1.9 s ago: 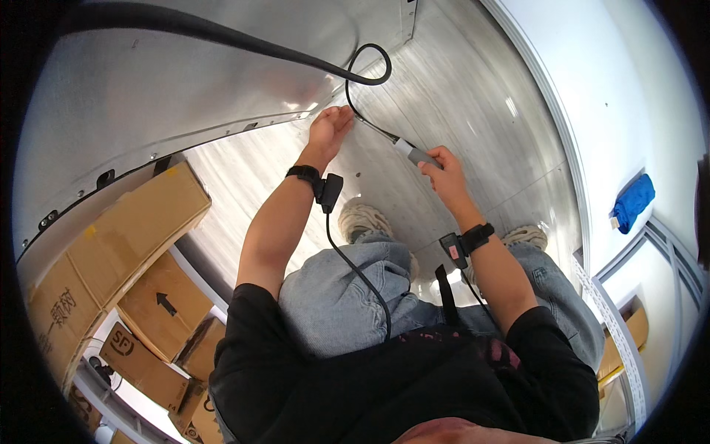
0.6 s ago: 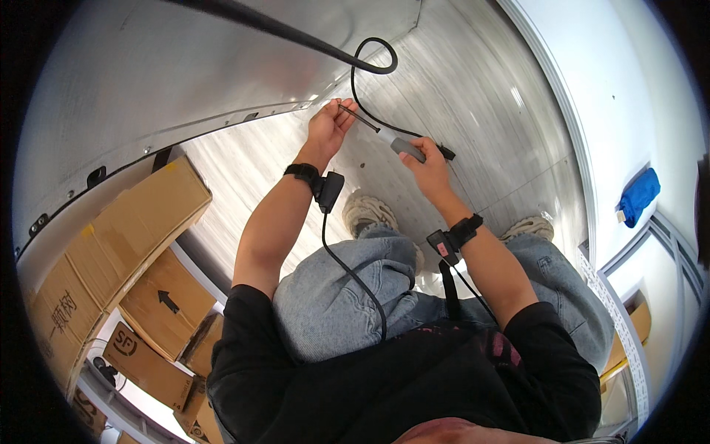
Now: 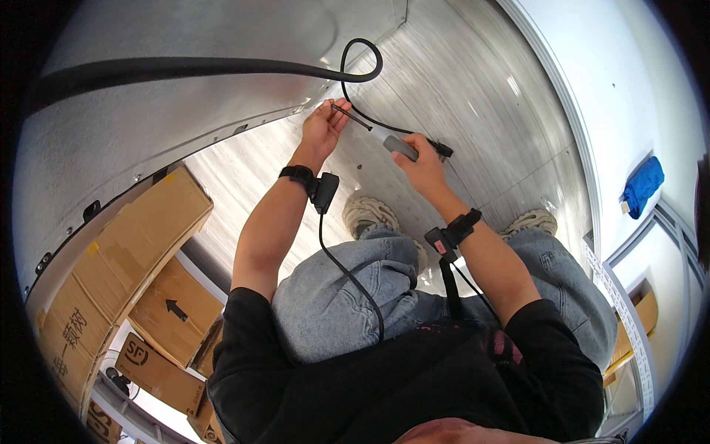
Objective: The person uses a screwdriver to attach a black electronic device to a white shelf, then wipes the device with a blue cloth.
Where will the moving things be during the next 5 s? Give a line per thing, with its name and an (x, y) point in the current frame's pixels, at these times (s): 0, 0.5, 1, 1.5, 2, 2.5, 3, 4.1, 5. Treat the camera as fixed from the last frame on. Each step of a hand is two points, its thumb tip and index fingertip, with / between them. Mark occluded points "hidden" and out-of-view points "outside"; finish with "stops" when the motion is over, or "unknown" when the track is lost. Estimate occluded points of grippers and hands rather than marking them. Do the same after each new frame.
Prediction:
grey-handled screwdriver: (383, 137) (371, 137) (367, 132) stops
right hand: (395, 155)/(402, 145) (377, 160)/(386, 146) (374, 152)/(380, 140) (382, 145)/(390, 138) (386, 145)/(391, 143) (390, 139)/(388, 145) (386, 143)/(390, 146) (382, 140)/(386, 144) (382, 143)/(383, 149)

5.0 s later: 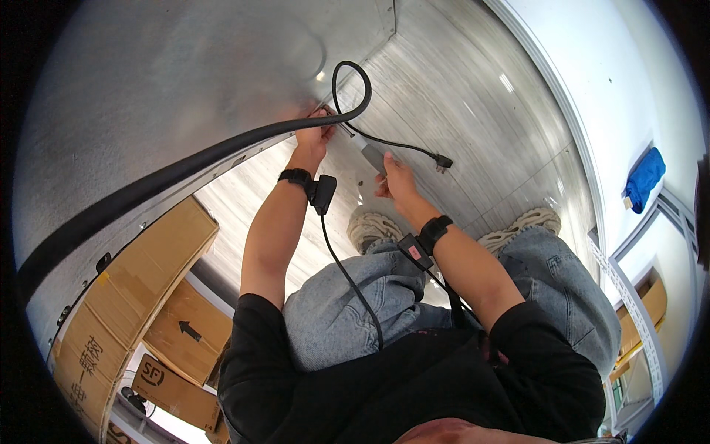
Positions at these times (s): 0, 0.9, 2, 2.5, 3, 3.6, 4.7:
grey-handled screwdriver: (364, 147) (365, 143) (365, 143) (362, 145) (364, 143) (365, 142) (588, 99)
left hand: (323, 110)/(326, 108) (324, 109)/(326, 107) (323, 111)/(325, 108) (322, 109)/(325, 108) (322, 109)/(325, 108) (325, 110)/(327, 108) (508, 105)/(501, 110)
right hand: (380, 157)/(382, 161) (385, 150)/(380, 161) (384, 149)/(384, 155) (381, 151)/(378, 167) (381, 148)/(381, 163) (374, 157)/(384, 160) (620, 111)/(619, 100)

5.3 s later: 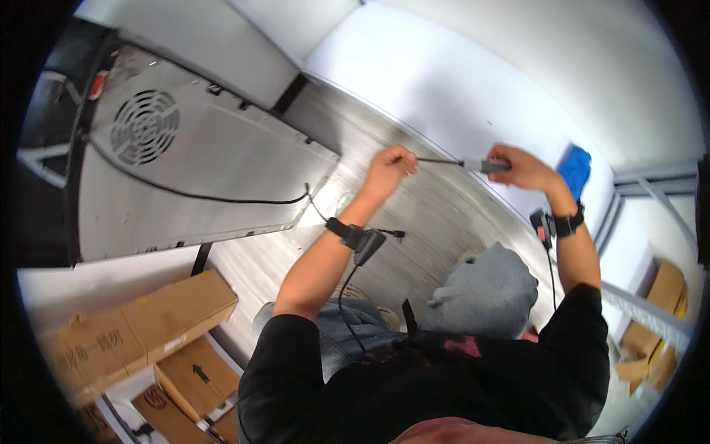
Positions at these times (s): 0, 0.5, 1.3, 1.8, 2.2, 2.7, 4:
grey-handled screwdriver: (473, 165) (491, 206) (503, 199) (524, 191) (536, 179) (542, 169) hidden
left hand: (412, 155)/(414, 162) (445, 185)/(440, 198) (509, 202)/(506, 194) (521, 192)/(517, 184) (515, 204)/(515, 197) (452, 149)/(451, 136) unknown
right hand: (491, 177)/(491, 165) (502, 218)/(506, 210) (501, 220)/(510, 213) (516, 211)/(526, 199) (524, 197)/(540, 186) (539, 192)/(538, 185) unknown

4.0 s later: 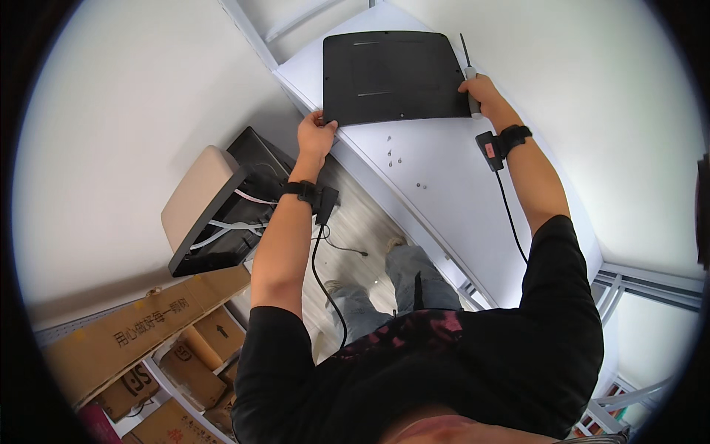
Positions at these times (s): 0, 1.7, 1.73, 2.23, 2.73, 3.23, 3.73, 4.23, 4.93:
grey-handled screwdriver: (470, 75) (320, 183) (319, 183) (317, 179) (319, 176) (316, 178) (317, 178) (313, 179) (285, 156)
black plastic cover panel: (394, 77) (266, 220) (266, 220) (266, 217) (266, 217) (264, 216) (256, 213) (252, 216) (245, 224)
left hand: (335, 121)/(326, 112) (225, 267)/(224, 268) (225, 266)/(224, 267) (228, 266)/(227, 267) (230, 264)/(228, 268) (229, 262)/(224, 265) (221, 256)/(202, 254) (214, 254)/(202, 257) (212, 256)/(190, 251)
right hand: (460, 86)/(462, 83) (304, 192)/(314, 186) (304, 191)/(314, 186) (302, 188)/(311, 183) (303, 185)/(312, 180) (300, 186)/(308, 181) (298, 186)/(309, 180) (294, 187)/(307, 177) (261, 170)/(264, 151)

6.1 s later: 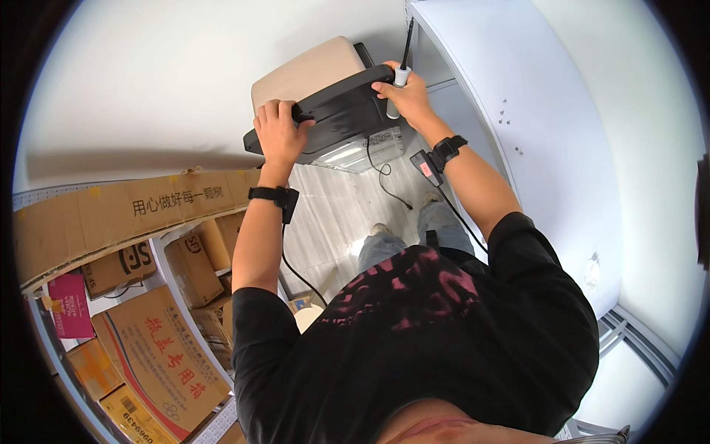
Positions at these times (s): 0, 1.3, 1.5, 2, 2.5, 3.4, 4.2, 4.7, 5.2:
grey-handled screwdriver: (401, 78) (416, 84) (438, 86) (520, 111) (558, 184) (490, 126) (352, 171) (349, 169) (361, 166)
small silver screw: hidden hidden hidden hidden hidden (392, 112) (299, 133) (297, 117) (319, 109)
left hand: (310, 119)/(294, 103) (307, 119)/(290, 96) (307, 120)/(291, 96) (325, 111)/(308, 89) (483, 127)/(485, 116) (391, 110)/(394, 110) (292, 130)/(299, 131) (288, 113)/(303, 114) (304, 113)/(299, 89)
right hand: (374, 84)/(378, 69) (392, 89)/(398, 67) (415, 85)/(415, 79) (510, 114)/(509, 106) (554, 198)/(556, 181) (506, 154)/(498, 129) (365, 197)/(359, 171) (358, 197)/(363, 171) (364, 195)/(374, 174)

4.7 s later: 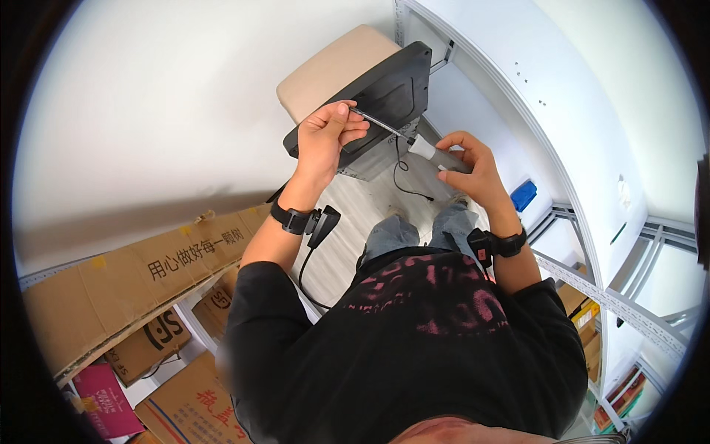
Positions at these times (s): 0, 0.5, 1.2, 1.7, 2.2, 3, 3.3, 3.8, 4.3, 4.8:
grey-handled screwdriver: (425, 149) (428, 147) (410, 140) (411, 134) (411, 136) (406, 143) (409, 143) (409, 141) (409, 142) (409, 148)
small silver screw: (351, 108) (371, 97) (362, 95) (362, 93) hidden hidden hidden hidden hidden hidden
left hand: (341, 105)/(355, 104) (351, 106)/(343, 79) (350, 109)/(345, 85) (348, 105)/(343, 82) (350, 106)/(345, 84) stops
right hand: (442, 174)/(440, 147) (440, 174)/(442, 152) (421, 166)/(425, 144) (429, 158)/(448, 134) (428, 169)/(450, 147) (431, 172)/(446, 155) (440, 167)/(451, 154) (435, 167)/(447, 155) (429, 169)/(443, 158) (426, 170)/(439, 159)

